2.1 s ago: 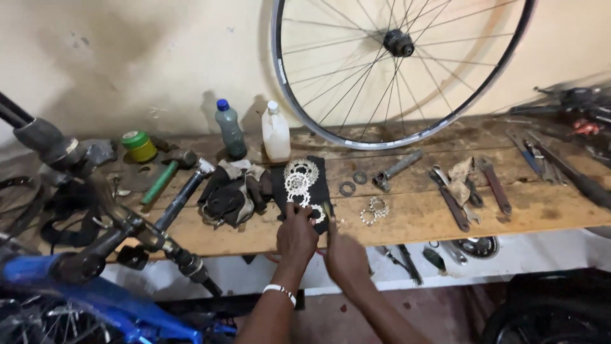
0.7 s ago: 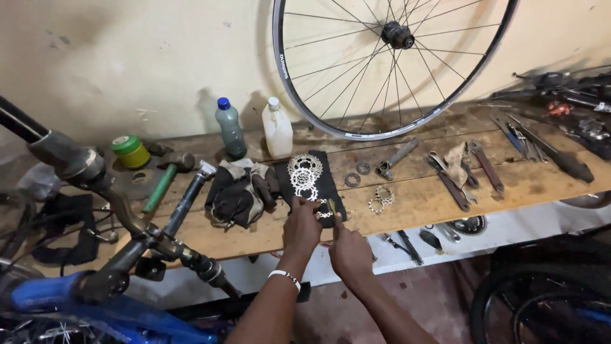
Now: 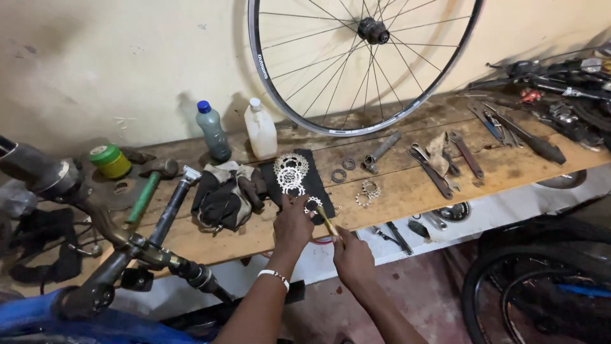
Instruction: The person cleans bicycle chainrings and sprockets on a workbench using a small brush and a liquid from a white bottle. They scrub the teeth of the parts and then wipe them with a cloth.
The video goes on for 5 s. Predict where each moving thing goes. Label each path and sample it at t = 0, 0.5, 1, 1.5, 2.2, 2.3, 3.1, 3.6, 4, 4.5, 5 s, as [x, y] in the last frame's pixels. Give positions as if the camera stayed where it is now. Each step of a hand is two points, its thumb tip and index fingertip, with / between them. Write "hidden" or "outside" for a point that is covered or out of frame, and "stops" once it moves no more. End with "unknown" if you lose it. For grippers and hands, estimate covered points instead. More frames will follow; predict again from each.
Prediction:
small yellow-handled brush: [327, 222] [336, 222] [339, 216] [321, 217] [321, 217] [322, 217] [317, 219] [326, 196] [324, 194] [325, 194] [323, 201]
medium silver sprocket: [313, 206] [313, 205] [311, 212] [309, 211] [310, 211] [312, 210] [311, 211] [310, 195] [310, 194] [312, 198] [309, 203]
left hand: [310, 214]/[307, 198] [309, 208]/[305, 200] [307, 215]/[304, 204] [310, 216]/[305, 205] [312, 216]/[306, 206] [310, 216]/[306, 206] [312, 219]/[303, 205] [312, 201]/[304, 192] [313, 200]/[304, 192] [311, 204]/[304, 195] [314, 209]/[308, 200]
right hand: [336, 237]/[337, 227] [344, 236]/[341, 233] [348, 230]/[344, 221] [335, 252]/[328, 220] [335, 245]/[329, 220] [334, 247]/[331, 220] [329, 247]/[329, 227] [330, 215]/[329, 202] [332, 224]/[329, 200] [333, 223]/[331, 200] [331, 221]/[328, 207]

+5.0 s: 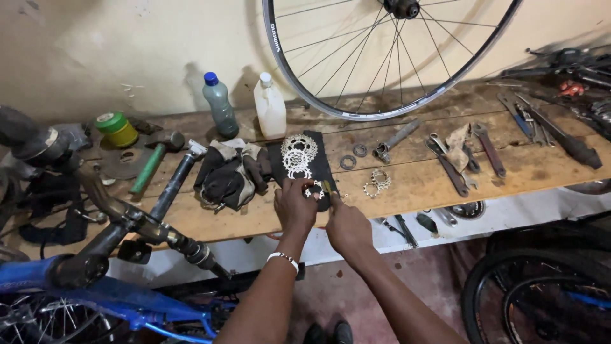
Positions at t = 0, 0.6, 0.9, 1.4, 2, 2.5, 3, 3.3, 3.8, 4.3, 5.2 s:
left hand: [318, 197]/[313, 186] [320, 191]/[305, 184] [317, 196]/[312, 185] [312, 196]/[307, 186] [319, 194]/[308, 183] [306, 191]/[310, 182] [316, 191]/[314, 183] [313, 192]/[310, 181] [312, 192]/[302, 180] [309, 192]/[304, 181] [309, 193]/[313, 181]
right hand: [335, 211]/[333, 196] [325, 212]/[324, 187] [325, 217]/[324, 192] [329, 216]/[322, 193] [333, 212]/[330, 201] [339, 210]/[337, 203] [345, 203]/[344, 203] [336, 210]/[332, 197] [338, 207]/[331, 189] [340, 238]/[336, 203] [337, 223]/[340, 193]

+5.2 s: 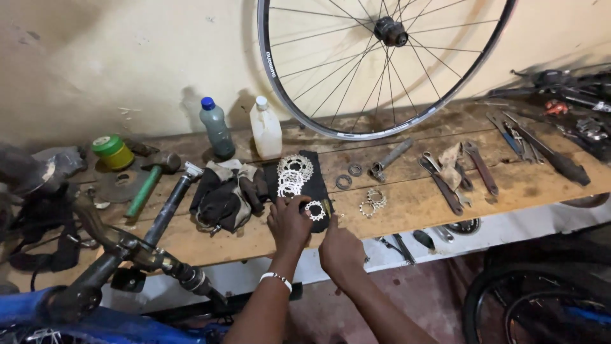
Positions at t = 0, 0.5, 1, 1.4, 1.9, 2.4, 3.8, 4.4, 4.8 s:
small yellow-handled brush: [329, 209] [326, 219] [323, 209] [315, 209] [314, 218] [312, 213] [312, 205] [318, 208] [342, 210]
medium silver sprocket: [315, 210] [315, 210] [313, 210] [314, 209] [313, 210] [312, 209] [310, 204] [312, 201] [311, 185]
left hand: [306, 213]/[309, 201] [305, 214]/[309, 202] [313, 226]/[313, 213] [324, 245]/[317, 216] [323, 249]/[317, 222] [320, 248]/[318, 220] [327, 246]/[318, 218] [328, 249]/[318, 214] [335, 213]/[315, 201]
right hand: [334, 244]/[336, 213] [332, 258]/[335, 223] [333, 229]/[329, 214] [324, 229]/[317, 215] [330, 240]/[314, 222] [317, 227]/[318, 228] [327, 219]/[319, 209] [334, 225]/[325, 217] [357, 220]/[351, 213]

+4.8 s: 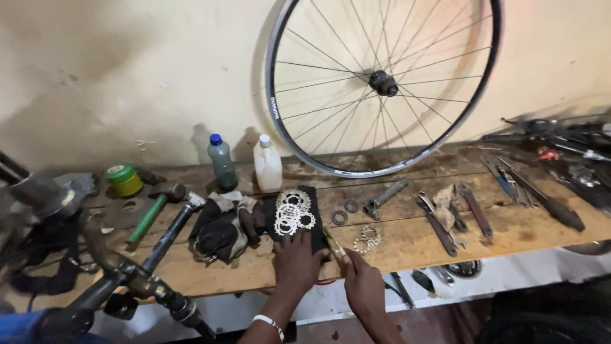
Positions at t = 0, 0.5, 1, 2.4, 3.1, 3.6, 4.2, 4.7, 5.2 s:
small yellow-handled brush: [334, 246] [393, 236] [395, 224] [389, 216] [379, 216] [381, 218] [380, 213] [384, 214] [371, 224]
smaller silver sprocket: hidden hidden hidden hidden hidden hidden [378, 233] [376, 235] [316, 240]
small dull sprocket: hidden hidden [373, 234] [380, 232] hidden hidden hidden hidden [407, 244]
left hand: [327, 249]/[309, 235] [366, 240]/[361, 232] [367, 246]/[365, 233] [358, 238]/[353, 230] [356, 244]/[352, 233] [355, 247]/[352, 237] [355, 250]/[352, 241] [367, 235]/[374, 233] [303, 241]/[307, 234]
right hand: [348, 257]/[343, 249] [386, 242]/[391, 237] [382, 240]/[384, 235] [382, 236]/[387, 229] [376, 241]/[382, 226] [382, 246]/[383, 233] [380, 241]/[388, 225] [380, 236]/[385, 230] [369, 233]/[368, 239]

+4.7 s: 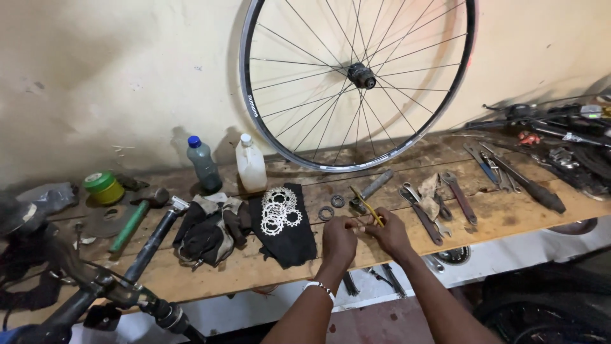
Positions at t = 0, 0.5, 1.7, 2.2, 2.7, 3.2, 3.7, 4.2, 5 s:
small yellow-handled brush: [368, 206] [355, 217] [298, 236] [301, 240] [300, 235] [298, 249] [296, 249] [290, 241] [289, 237]
smaller silver sprocket: [360, 227] [301, 235] [290, 238] stops
left hand: [351, 228]/[358, 225] [288, 237]/[292, 230] [294, 252]/[291, 238] [289, 252]/[291, 238] [290, 253]/[291, 241] [295, 255]/[293, 241] [288, 259]/[289, 238] [292, 261]/[292, 253] [291, 263]/[291, 254]
right hand: [364, 228]/[369, 222] [353, 226]/[353, 231] [302, 264]/[305, 240] [309, 267]/[308, 242] [296, 261]/[309, 240] [302, 285]/[307, 254] [309, 283]/[304, 253] [303, 260]/[294, 254] [304, 259]/[295, 252]

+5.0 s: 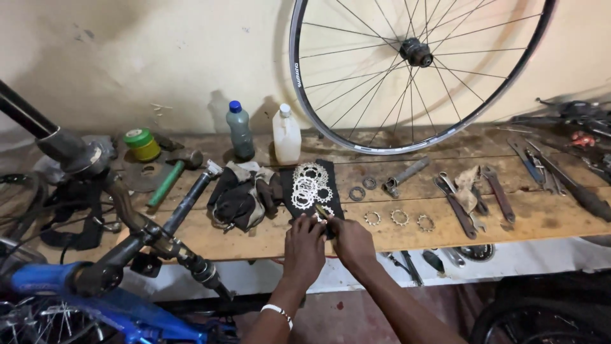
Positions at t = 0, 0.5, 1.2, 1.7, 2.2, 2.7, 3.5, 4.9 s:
small yellow-handled brush: [324, 212] [325, 216] [326, 218] [324, 219] [328, 224] [329, 229] [346, 228] [330, 217]
left hand: [324, 237]/[324, 229] [323, 239]/[323, 226] [327, 242]/[324, 228] [327, 241]/[321, 221] [322, 242]/[320, 220] [322, 226]/[321, 224] [326, 222]/[321, 209] [322, 246]/[321, 216]
right hand: [338, 235]/[327, 227] [338, 234]/[328, 231] [333, 233]/[329, 226] [339, 238]/[324, 228] [337, 242]/[330, 241] [342, 249]/[335, 239] [357, 241]/[358, 248] [338, 238]/[331, 225]

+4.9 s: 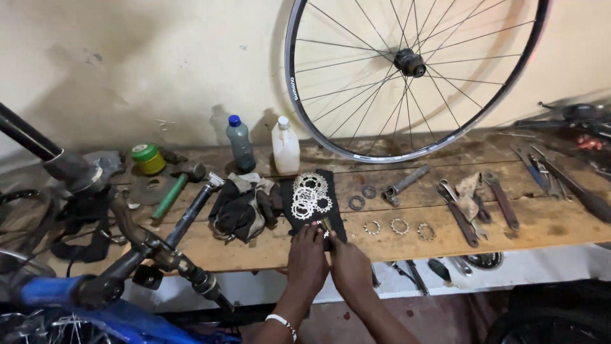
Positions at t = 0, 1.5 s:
left hand: [321, 257]/[320, 227] [321, 226]/[320, 215]

